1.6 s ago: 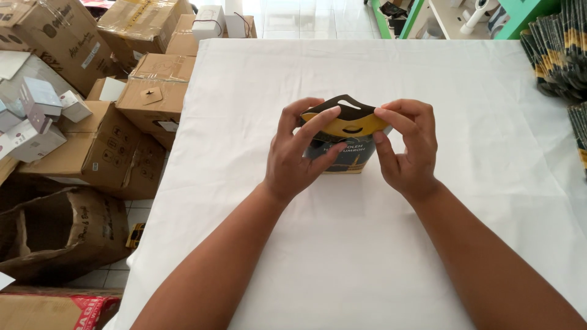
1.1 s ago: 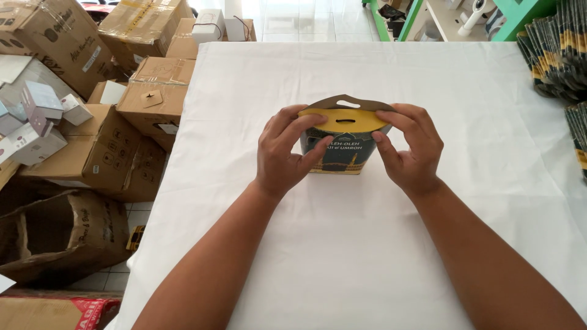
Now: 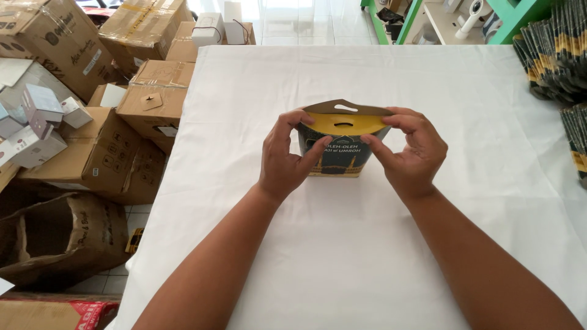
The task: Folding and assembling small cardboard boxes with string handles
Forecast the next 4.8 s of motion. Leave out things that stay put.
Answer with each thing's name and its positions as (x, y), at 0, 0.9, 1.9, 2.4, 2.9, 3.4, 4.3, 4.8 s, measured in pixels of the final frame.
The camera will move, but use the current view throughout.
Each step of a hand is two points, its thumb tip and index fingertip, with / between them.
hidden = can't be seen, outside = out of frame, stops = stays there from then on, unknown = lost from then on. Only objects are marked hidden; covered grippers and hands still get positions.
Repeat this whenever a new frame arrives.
green and yellow cardboard gift box: (340, 147) (347, 149) (347, 143) (345, 155) (341, 146) (341, 151) (334, 162) (335, 163)
left hand: (331, 137)/(310, 122) (347, 151)/(330, 121) (331, 132)/(329, 129) (342, 139)/(332, 145) (304, 123)/(326, 135) (348, 159)/(331, 112) (344, 168)/(330, 131) (340, 164)/(326, 131)
right hand: (361, 134)/(387, 119) (392, 130)/(374, 122) (379, 123)/(357, 123) (350, 135)/(362, 138) (377, 120)/(350, 130) (369, 136)/(397, 90) (349, 139)/(351, 138) (339, 125)/(335, 110)

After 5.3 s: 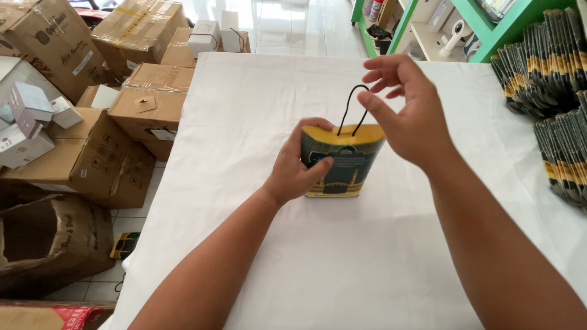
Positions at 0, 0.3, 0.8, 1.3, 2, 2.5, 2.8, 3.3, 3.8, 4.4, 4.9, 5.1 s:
green and yellow cardboard gift box: (338, 164) (335, 152) (349, 146) (350, 148) (279, 83) (137, 165) (161, 232) hidden hidden hidden hidden hidden
green and yellow cardboard gift box: hidden hidden hidden hidden hidden hidden hidden hidden (577, 91) outside (394, 78) (335, 127)
left hand: (328, 163)/(328, 128) (323, 138)/(300, 106) (370, 165)/(336, 122) (331, 152)/(335, 123) (250, 90)/(245, 77) (119, 172)/(118, 178) (122, 143)/(107, 141) (311, 170)/(301, 153) (325, 177)/(318, 156) (351, 173)/(341, 156) (305, 124)/(318, 119) (301, 127)/(305, 122)
right hand: (359, 95)/(367, 69) (357, 155)/(353, 134) (368, 157)/(368, 128) (375, 133)/(364, 129) (391, 131)/(370, 134) (436, 150)/(419, 148) (426, 143)/(407, 147) (385, 100)/(365, 104) (579, 118)/outside outside (428, 87)/(436, 65) (362, 125)/(363, 125)

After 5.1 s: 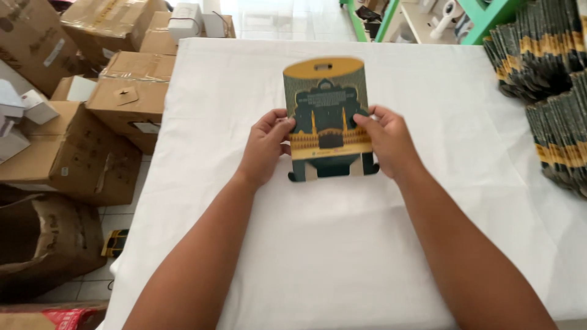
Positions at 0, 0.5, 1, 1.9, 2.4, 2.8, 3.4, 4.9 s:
green and yellow cardboard gift box: (328, 119) (328, 133) (349, 103) (338, 113) (336, 121) (333, 124) (343, 133) (348, 145)
left hand: (293, 120)/(297, 114) (292, 124)/(275, 85) (299, 123)/(300, 108) (314, 130)/(314, 117) (339, 145)/(314, 97) (355, 159)/(310, 97) (363, 166)/(324, 114) (335, 140)/(334, 130)
right hand: (357, 116)/(358, 116) (369, 128)/(388, 77) (354, 126)/(354, 126) (355, 139)/(352, 114) (346, 152)/(353, 102) (350, 161)/(353, 106) (362, 138)/(370, 109) (362, 138)/(362, 130)

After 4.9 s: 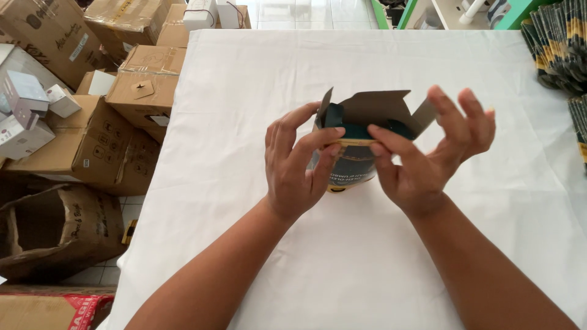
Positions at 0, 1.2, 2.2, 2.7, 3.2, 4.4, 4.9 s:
green and yellow cardboard gift box: (355, 147) (356, 152) (356, 146) (354, 146) (343, 142) (350, 149) (353, 148)
left hand: (340, 142)/(339, 131) (351, 154)/(364, 128) (365, 177)/(354, 161) (363, 174)/(348, 162) (317, 141)/(303, 100) (372, 188)/(374, 159) (364, 179)/(361, 156)
right hand: (370, 139)/(371, 130) (368, 174)/(398, 150) (362, 170)/(371, 142) (362, 166)/(380, 156) (373, 151)/(393, 135) (376, 165)/(379, 155) (365, 164)/(377, 148)

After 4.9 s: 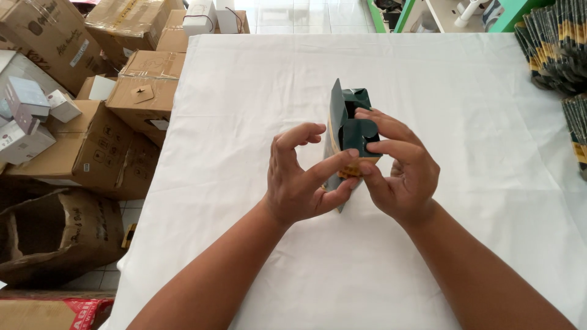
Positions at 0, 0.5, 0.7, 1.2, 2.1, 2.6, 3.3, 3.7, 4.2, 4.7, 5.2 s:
green and yellow cardboard gift box: (349, 147) (340, 143) (342, 144) (353, 128) (360, 137) (362, 136) (360, 135) (357, 133) (329, 135) (340, 137) (333, 136)
left hand: (359, 177)/(356, 154) (351, 173)/(348, 152) (354, 174)/(351, 153) (344, 157)/(334, 130) (348, 154)/(336, 135) (346, 151)/(342, 133) (349, 155)/(348, 135) (341, 149)/(335, 129) (339, 143)/(333, 123) (352, 154)/(347, 149) (347, 154)/(344, 146)
right hand: (359, 162)/(371, 147) (361, 158)/(352, 151) (361, 158)/(366, 148) (351, 186)/(343, 147) (357, 143)/(362, 143) (360, 134)/(364, 147) (351, 144)/(361, 150) (353, 144)/(351, 126) (362, 141)/(358, 124) (358, 137)/(371, 125) (351, 146)/(358, 126)

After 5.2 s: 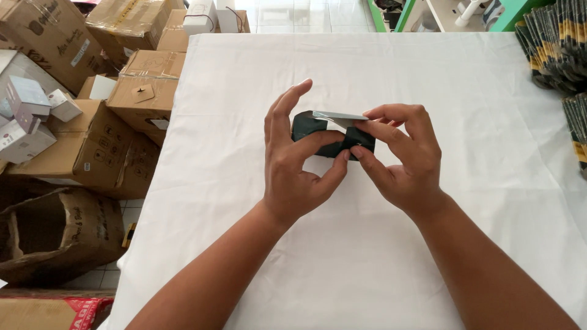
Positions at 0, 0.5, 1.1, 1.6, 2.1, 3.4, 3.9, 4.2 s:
green and yellow cardboard gift box: (333, 135) (331, 136) (340, 128) (337, 130) (340, 133) (344, 137) (356, 151) (359, 156)
left hand: (347, 153)/(345, 145) (344, 151)/(340, 149) (323, 139)/(316, 105) (315, 131)/(311, 104) (350, 185)/(327, 94) (360, 185)/(348, 131) (367, 196)/(352, 154) (369, 198)/(352, 161)
right hand: (351, 145)/(358, 125) (351, 152)/(364, 137) (367, 138)/(381, 112) (368, 137)/(381, 109) (325, 176)/(346, 123) (368, 146)/(367, 93) (374, 151)/(367, 123) (373, 144)/(384, 128)

